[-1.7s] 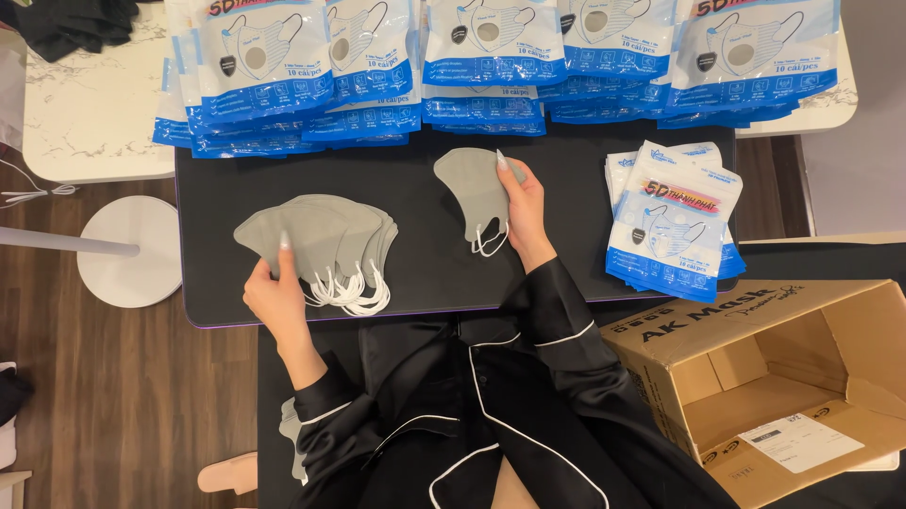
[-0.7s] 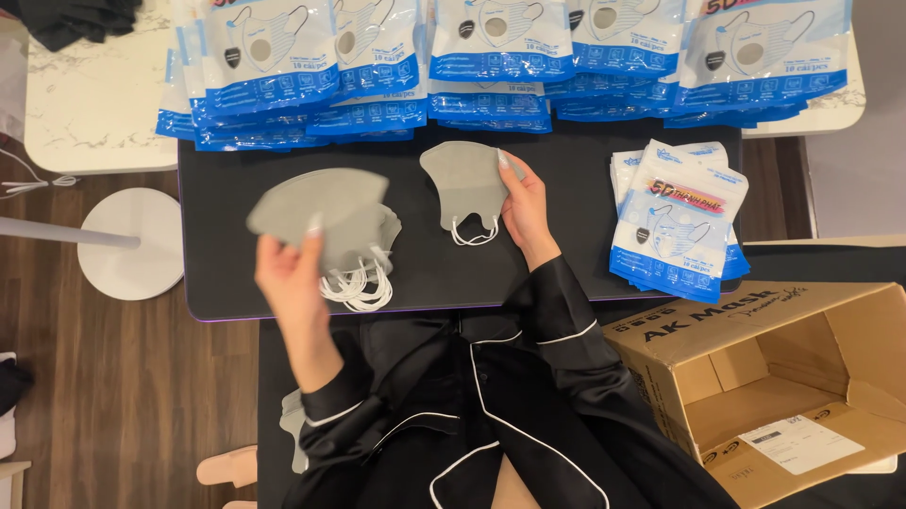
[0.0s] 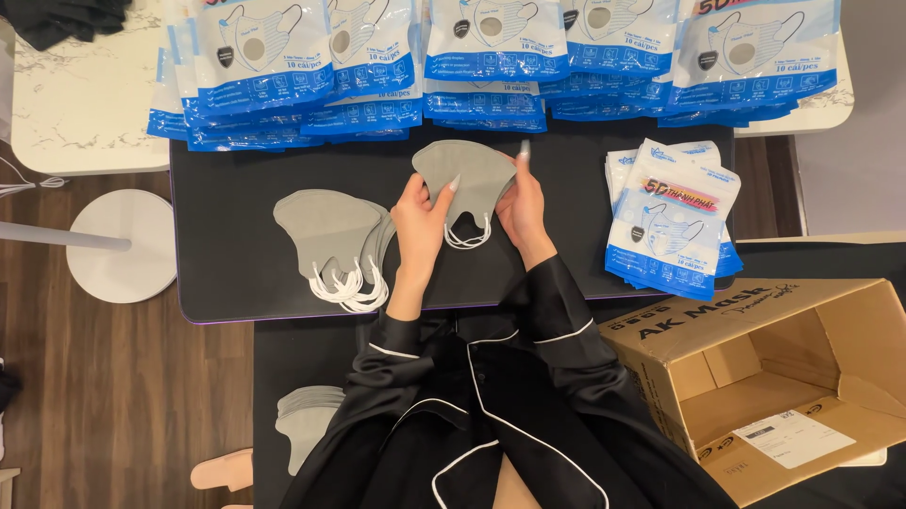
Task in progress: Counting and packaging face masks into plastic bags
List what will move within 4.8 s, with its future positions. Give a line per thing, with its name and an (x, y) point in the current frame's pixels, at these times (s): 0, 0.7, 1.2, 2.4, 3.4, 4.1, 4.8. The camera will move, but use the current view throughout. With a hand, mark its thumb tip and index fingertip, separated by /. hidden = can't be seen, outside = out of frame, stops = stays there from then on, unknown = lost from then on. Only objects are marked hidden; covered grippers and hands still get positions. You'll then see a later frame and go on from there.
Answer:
small stack of grey masks: (478, 180) (464, 174) (459, 177) (458, 178) (472, 177) (456, 179) (459, 173)
fanned pile of grey masks: (335, 238) (335, 238) (335, 238) (335, 238) (335, 238) (335, 238) (301, 234)
grey face mask: (326, 229) (326, 229) (324, 227) (285, 226) (417, 182) (452, 175) hidden
grey face mask: hidden hidden hidden hidden (312, 226) (312, 226) (285, 231)
left hand: (452, 185)/(441, 189) (406, 214)/(395, 195) (336, 234)/(289, 245) (266, 240)/(261, 232) (411, 199)/(351, 156) (448, 185)/(400, 144) (372, 210)/(354, 192)
right hand: (523, 156)/(494, 152) (505, 159)/(495, 151) (501, 159)/(491, 152) (497, 159)/(489, 153) (497, 161)/(488, 154) (492, 166)/(486, 156) (502, 160)/(496, 153)

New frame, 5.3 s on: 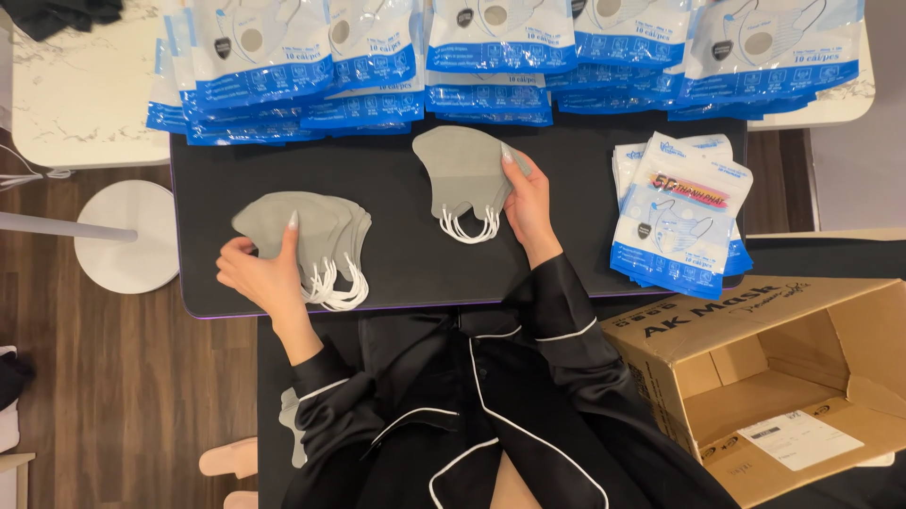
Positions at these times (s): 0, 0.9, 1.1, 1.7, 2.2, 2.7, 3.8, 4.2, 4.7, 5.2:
grey face mask: (289, 229) (278, 237) (259, 237) (297, 216) (463, 164) (461, 166) hidden hidden hidden hidden
grey face mask: hidden hidden hidden hidden (302, 226) (302, 226) (296, 221) (271, 227) (255, 227) (266, 216)
left hand: (296, 221)/(249, 239) (242, 236)/(244, 237) (227, 241)/(214, 231) (272, 225)/(238, 204) (446, 175)/(429, 150) (455, 182)/(431, 155) (288, 227)/(276, 250) (253, 237)/(260, 258) (238, 234)/(209, 221) (255, 229)/(233, 216)

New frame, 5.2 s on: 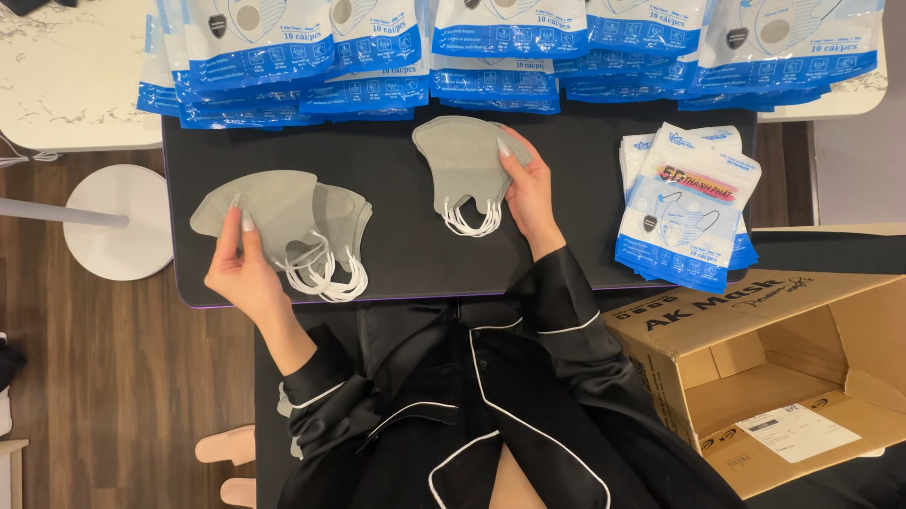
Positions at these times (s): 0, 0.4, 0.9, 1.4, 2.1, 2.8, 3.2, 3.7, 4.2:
grey face mask: (263, 208) (363, 165) (462, 159) (461, 160) hidden hidden hidden hidden hidden
grey face mask: hidden (296, 216) (296, 216) (296, 216) (296, 217) (273, 222) (257, 218) (339, 190) (458, 161)
left hand: (251, 222)/(228, 208) (356, 179)/(327, 156) (469, 183)/(441, 147) (458, 186)/(397, 141) (307, 226)/(271, 241) (265, 236)/(248, 240) (241, 231)/(233, 223) (343, 223)/(286, 201) (460, 192)/(421, 157)

